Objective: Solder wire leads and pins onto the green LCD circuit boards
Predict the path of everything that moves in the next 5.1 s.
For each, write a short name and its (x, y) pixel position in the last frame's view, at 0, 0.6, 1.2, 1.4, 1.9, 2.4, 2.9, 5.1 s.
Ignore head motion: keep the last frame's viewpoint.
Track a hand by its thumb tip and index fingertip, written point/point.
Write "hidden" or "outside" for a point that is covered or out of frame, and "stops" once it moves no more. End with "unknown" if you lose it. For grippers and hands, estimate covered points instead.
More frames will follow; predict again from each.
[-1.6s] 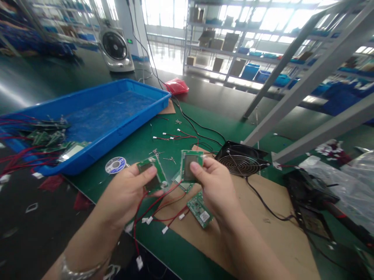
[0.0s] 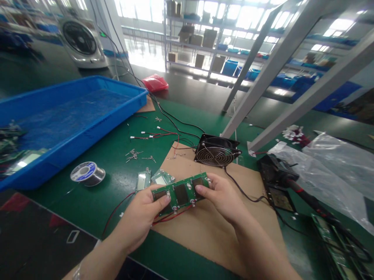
small green LCD board with red lead: (143, 181) (143, 181) (143, 181) (143, 181) (143, 181) (143, 181) (144, 182) (44, 100)
small green LCD board with red lead: (162, 179) (162, 179) (162, 179) (162, 179) (162, 179) (162, 179) (162, 179) (36, 100)
small green LCD board with red lead: (164, 201) (158, 198) (145, 194) (159, 199) (171, 191) (153, 199) (174, 200) (49, 105)
small green LCD board with red lead: (182, 194) (177, 193) (165, 186) (181, 194) (194, 189) (222, 186) (194, 199) hidden
small green LCD board with red lead: (200, 187) (196, 187) (191, 192) (192, 192) (193, 193) (195, 195) hidden hidden
left hand: (174, 194)/(178, 186) (171, 192)/(178, 183) (159, 188)/(165, 176) (173, 195)/(177, 185) (182, 192)/(181, 187) (166, 193)/(165, 180) (139, 195)/(136, 188) (9, 83)/outside
right hand: (194, 186)/(192, 184) (192, 184)/(189, 185) (192, 192)/(191, 182) (185, 193)/(180, 184) (193, 193)/(188, 192) (213, 190)/(211, 178) (210, 215)/(197, 199) (179, 190)/(169, 189)

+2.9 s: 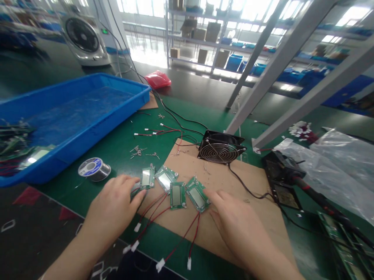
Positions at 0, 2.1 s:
small green LCD board with red lead: (148, 177) (50, 96)
small green LCD board with red lead: (166, 179) (41, 95)
small green LCD board with red lead: (178, 195) (55, 101)
left hand: (144, 190)/(141, 183) (16, 79)/(6, 81)
right hand: (214, 210)/(200, 195) (182, 186)/(173, 185)

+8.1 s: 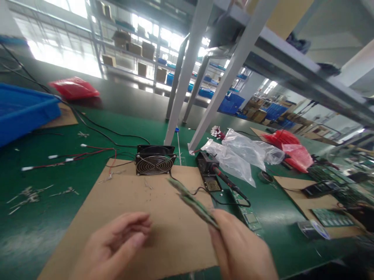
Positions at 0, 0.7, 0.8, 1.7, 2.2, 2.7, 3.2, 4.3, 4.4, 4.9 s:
green three-LCD circuit panel: (192, 199) (138, 203) (136, 204) (139, 210) (143, 207) (143, 208) (143, 208) (139, 204) (139, 205) (134, 201)
green three-LCD circuit panel: (200, 213) (132, 236) (128, 239) (108, 218) (106, 206) (106, 206) hidden (160, 210) (161, 210) (156, 199)
black and red soldering iron: (230, 184) (230, 184) (230, 184) (239, 187) (220, 188) (210, 192) stops
right hand: (214, 237)/(210, 219) (195, 193)/(195, 187) (211, 182)/(208, 183) (242, 191)/(242, 181) (210, 187)/(220, 173) (200, 190)/(208, 177) stops

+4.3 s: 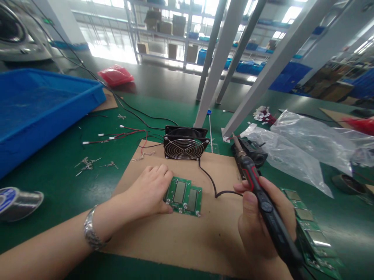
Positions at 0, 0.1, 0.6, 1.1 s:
green three-LCD circuit panel: (167, 189) (167, 189) (161, 184) (159, 200)
green three-LCD circuit panel: (188, 200) (189, 200) (184, 187) (182, 185)
left hand: (170, 207)/(171, 182) (170, 206)/(170, 182) (169, 196)/(166, 178) (168, 217)/(167, 178)

